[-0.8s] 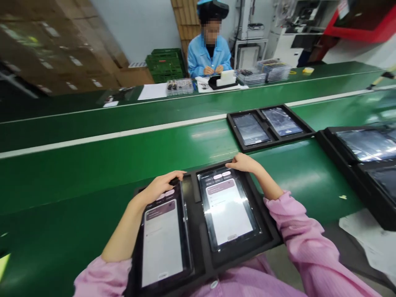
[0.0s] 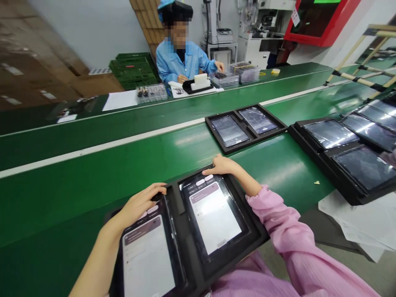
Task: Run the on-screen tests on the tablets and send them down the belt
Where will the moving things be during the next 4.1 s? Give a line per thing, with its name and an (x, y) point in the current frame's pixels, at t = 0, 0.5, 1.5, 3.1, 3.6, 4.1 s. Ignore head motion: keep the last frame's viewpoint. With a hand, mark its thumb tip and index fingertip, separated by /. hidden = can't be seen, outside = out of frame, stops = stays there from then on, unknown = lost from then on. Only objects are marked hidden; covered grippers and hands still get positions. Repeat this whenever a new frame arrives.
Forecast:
black foam tray with two dark tablets: (346, 151) (346, 151) (346, 151) (349, 152) (358, 160) (299, 149)
left hand: (156, 200)/(164, 197) (163, 200)/(168, 197) (149, 237)/(158, 200) unknown
right hand: (203, 174)/(215, 170) (218, 184)/(215, 171) (220, 197)/(220, 206) (363, 186)/(369, 194) outside (305, 176)/(313, 167)

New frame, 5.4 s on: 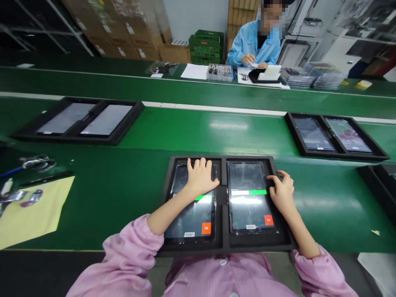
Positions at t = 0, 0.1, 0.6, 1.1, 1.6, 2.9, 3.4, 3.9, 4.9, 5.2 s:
black foam tray with two tablets: (224, 201) (224, 201) (224, 201) (224, 201) (224, 201) (224, 201) (224, 201) (231, 186) (268, 127) (268, 127)
black foam tray with two tablets: (87, 120) (87, 120) (87, 120) (87, 120) (87, 120) (87, 120) (87, 120) (87, 120) (161, 121) (156, 121)
left hand: (215, 177)/(211, 166) (215, 175)/(210, 165) (215, 174)/(211, 164) (167, 215)/(157, 187) (172, 221)/(158, 184) (214, 214)/(219, 185) unknown
right hand: (273, 186)/(267, 177) (273, 187)/(266, 174) (272, 185)/(265, 173) (260, 207)/(250, 198) (248, 232)/(241, 220) (268, 177)/(261, 171) unknown

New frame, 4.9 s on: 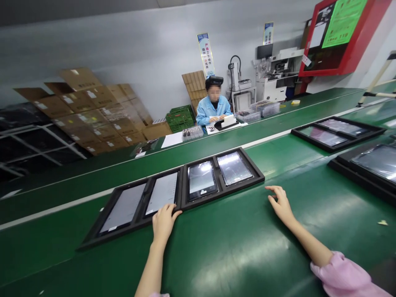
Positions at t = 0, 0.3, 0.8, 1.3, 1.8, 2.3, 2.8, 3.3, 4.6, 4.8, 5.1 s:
black foam tray with two tablets: (144, 202) (139, 205) (192, 258) (228, 268) stops
left hand: (178, 209)/(176, 208) (165, 202)/(164, 202) outside outside/(223, 259) outside/(176, 268) outside/(184, 281) outside/(196, 290) outside/(196, 280) (208, 241)/(208, 245) (205, 239)/(204, 242) (209, 245)/(209, 245)
right hand: (271, 195)/(266, 189) (276, 192)/(271, 186) (256, 251)/(248, 233) (279, 234)/(276, 223) (275, 240)/(266, 232) (267, 275)/(257, 260) (267, 270)/(253, 257) (262, 272)/(248, 250) (248, 222)/(248, 221) (249, 217)/(248, 215) (250, 219)/(251, 220)

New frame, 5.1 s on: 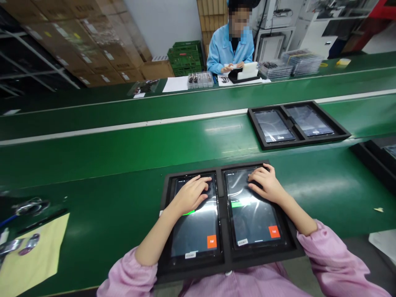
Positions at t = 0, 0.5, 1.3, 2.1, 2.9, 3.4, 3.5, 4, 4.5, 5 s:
left hand: (207, 194)/(207, 193) (198, 180)/(201, 178) (207, 171)/(208, 177) (196, 177)/(204, 175) (202, 176)/(211, 181) (212, 192)/(214, 194) (213, 197)/(214, 194) (209, 214)/(215, 196) (212, 193)/(214, 196) (209, 187)/(213, 192)
right hand: (250, 181)/(250, 182) (260, 170)/(254, 177) (253, 168)/(258, 173) (244, 174)/(256, 169) (268, 175)/(260, 173) (269, 186)/(263, 185) (264, 191)/(258, 192) (266, 200)/(259, 205) (274, 189)/(268, 187) (275, 189)/(268, 184)

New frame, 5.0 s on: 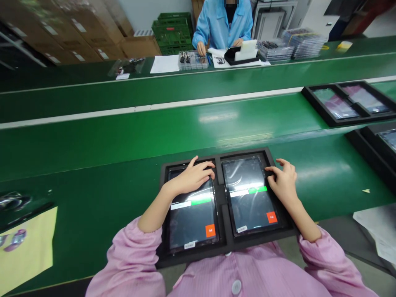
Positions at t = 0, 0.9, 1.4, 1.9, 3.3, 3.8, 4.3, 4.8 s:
black foam tray with two tablets: (223, 201) (223, 201) (223, 201) (223, 201) (222, 202) (220, 193) stops
left hand: (207, 175)/(211, 180) (207, 172)/(211, 177) (206, 171)/(212, 175) (205, 171)/(212, 175) (165, 170)/(162, 170) (164, 161)/(162, 157) (163, 199)/(157, 185) (167, 217)/(155, 194)
right hand: (272, 176)/(265, 171) (272, 176)/(265, 169) (272, 176)/(265, 168) (272, 176)/(265, 168) (273, 176)/(272, 163) (268, 167)/(270, 154) (256, 205)/(248, 199) (243, 223)/(237, 216)

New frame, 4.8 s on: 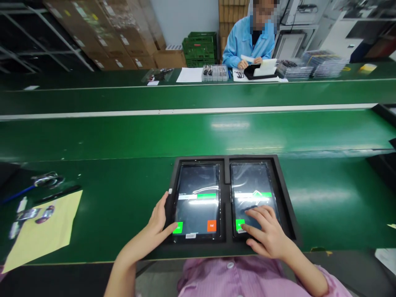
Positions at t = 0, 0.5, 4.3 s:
black foam tray with two tablets: (227, 200) (227, 200) (225, 163)
left hand: (174, 217)/(166, 192) (220, 175)/(220, 171) unknown
right hand: (249, 236)/(244, 228) (270, 179)/(263, 174) (220, 193)/(226, 189)

